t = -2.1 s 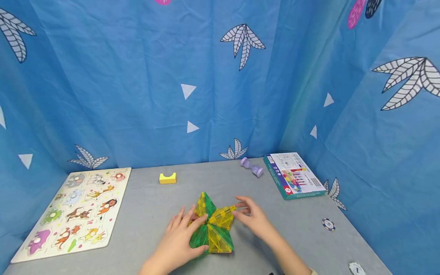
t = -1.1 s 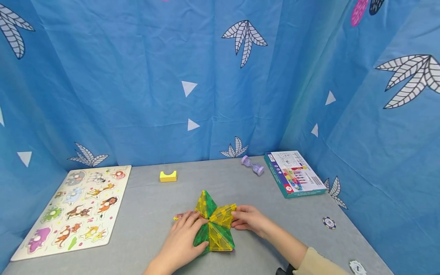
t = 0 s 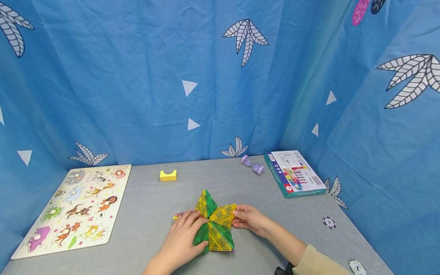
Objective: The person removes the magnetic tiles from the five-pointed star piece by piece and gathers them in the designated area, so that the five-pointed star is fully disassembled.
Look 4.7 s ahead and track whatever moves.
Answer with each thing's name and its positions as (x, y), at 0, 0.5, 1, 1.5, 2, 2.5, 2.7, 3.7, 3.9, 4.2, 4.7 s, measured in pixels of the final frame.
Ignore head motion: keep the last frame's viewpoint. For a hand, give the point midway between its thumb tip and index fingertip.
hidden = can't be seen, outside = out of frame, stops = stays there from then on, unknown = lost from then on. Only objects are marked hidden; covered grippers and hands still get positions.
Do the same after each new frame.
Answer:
yellow triangular magnetic tile: (225, 215) (225, 216) (225, 215) (225, 215) (225, 215) (241, 201) (249, 194) (253, 194) stops
right hand: (232, 216) (231, 216) (231, 216) (232, 216) (233, 215) (247, 201) (256, 192) (262, 191) (264, 191) (253, 196) (227, 216)

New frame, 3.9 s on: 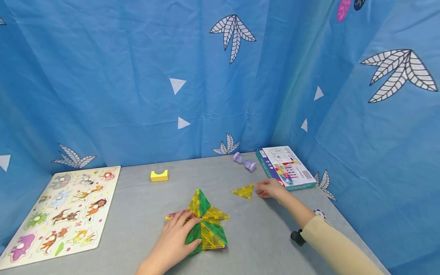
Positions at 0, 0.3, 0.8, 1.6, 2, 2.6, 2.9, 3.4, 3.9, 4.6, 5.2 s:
yellow triangular magnetic tile: (217, 214) (217, 214) (217, 214) (216, 214) (216, 213) (216, 210) (216, 210) (217, 209) (223, 192) (262, 198) (264, 200)
right hand: (256, 187) (245, 193) (220, 213) (218, 219) (217, 217) (215, 217) (215, 215) (218, 211) (229, 195) (267, 198) (258, 192)

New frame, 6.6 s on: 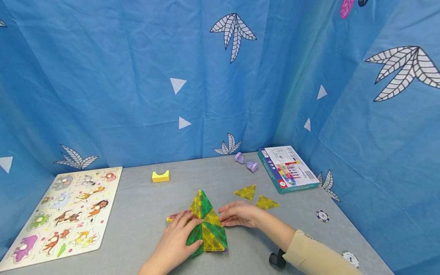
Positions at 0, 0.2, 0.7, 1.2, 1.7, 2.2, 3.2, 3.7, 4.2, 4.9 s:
yellow triangular magnetic tile: (213, 218) (213, 218) (214, 216) (233, 187) (237, 182) (236, 177) stops
right hand: (219, 216) (218, 216) (215, 217) (234, 186) (240, 180) (240, 175) (218, 188) (205, 197) (205, 196) (209, 194)

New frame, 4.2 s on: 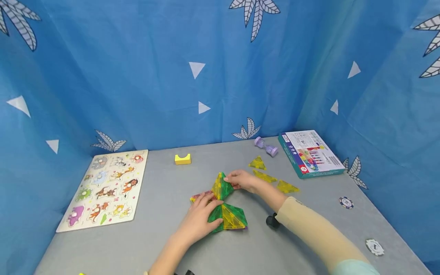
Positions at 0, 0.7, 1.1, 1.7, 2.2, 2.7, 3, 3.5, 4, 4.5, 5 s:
green triangular magnetic tile: (226, 187) (229, 185) (233, 192) (229, 209) (236, 194) (258, 203) (254, 205) stops
yellow triangular magnetic tile: (217, 186) (222, 185) (226, 193) (220, 209) (215, 209) (220, 213) (220, 211) (222, 210) (214, 193) (182, 186) (179, 195)
green triangular magnetic tile: hidden hidden hidden hidden (226, 212) (230, 213) (229, 213) (233, 219) (240, 193) (244, 166) (242, 169)
left hand: (223, 213) (222, 212) (218, 205) (219, 205) (215, 206) (218, 211) (219, 209) (221, 209) (211, 192) (178, 189) (173, 194)
right hand: (224, 181) (228, 179) (232, 185) (228, 200) (240, 181) (257, 192) (249, 185) (230, 220) (243, 197) (246, 166) (243, 168)

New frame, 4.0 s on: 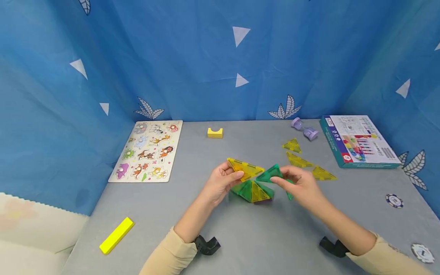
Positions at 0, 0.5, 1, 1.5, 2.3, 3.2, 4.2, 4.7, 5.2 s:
yellow triangular magnetic tile: (244, 170) (213, 160) (209, 168) (206, 167) (202, 164) stops
green triangular magnetic tile: (271, 174) (277, 148) (274, 152) (272, 150) hidden (273, 152) stops
pink triangular magnetic tile: (234, 169) (234, 169) (234, 169) (234, 169) (234, 169) (237, 171) (249, 147) (270, 132) (270, 134)
left hand: (240, 170) (208, 163) (203, 167) (201, 164) (221, 171) (226, 174) (229, 175) stops
right hand: (273, 178) (279, 149) (275, 151) (274, 149) (249, 158) (239, 168) (254, 143) (276, 128) (277, 130)

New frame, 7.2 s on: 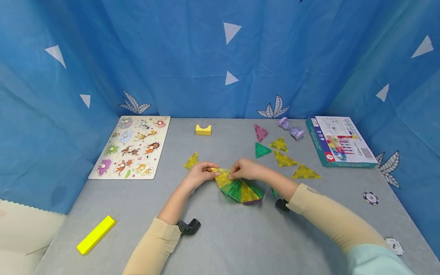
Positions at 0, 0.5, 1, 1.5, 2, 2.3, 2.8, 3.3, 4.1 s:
yellow triangular magnetic tile: (221, 172) (220, 170) (219, 172) (213, 176) (185, 187) stops
yellow triangular magnetic tile: (224, 180) (225, 178) (226, 178) (238, 153) (243, 140) stops
green and yellow magnetic tile cluster: (242, 192) (242, 192) (242, 192) (242, 192) (242, 192) (242, 192) (242, 192) (242, 192) (233, 191)
left hand: (219, 172) (218, 172) (218, 174) (210, 174) (183, 185) (185, 184) (204, 177) (226, 192) (229, 192)
right hand: (230, 180) (230, 176) (232, 170) (245, 154) (248, 138) (249, 136) (252, 139) (247, 161) (236, 195)

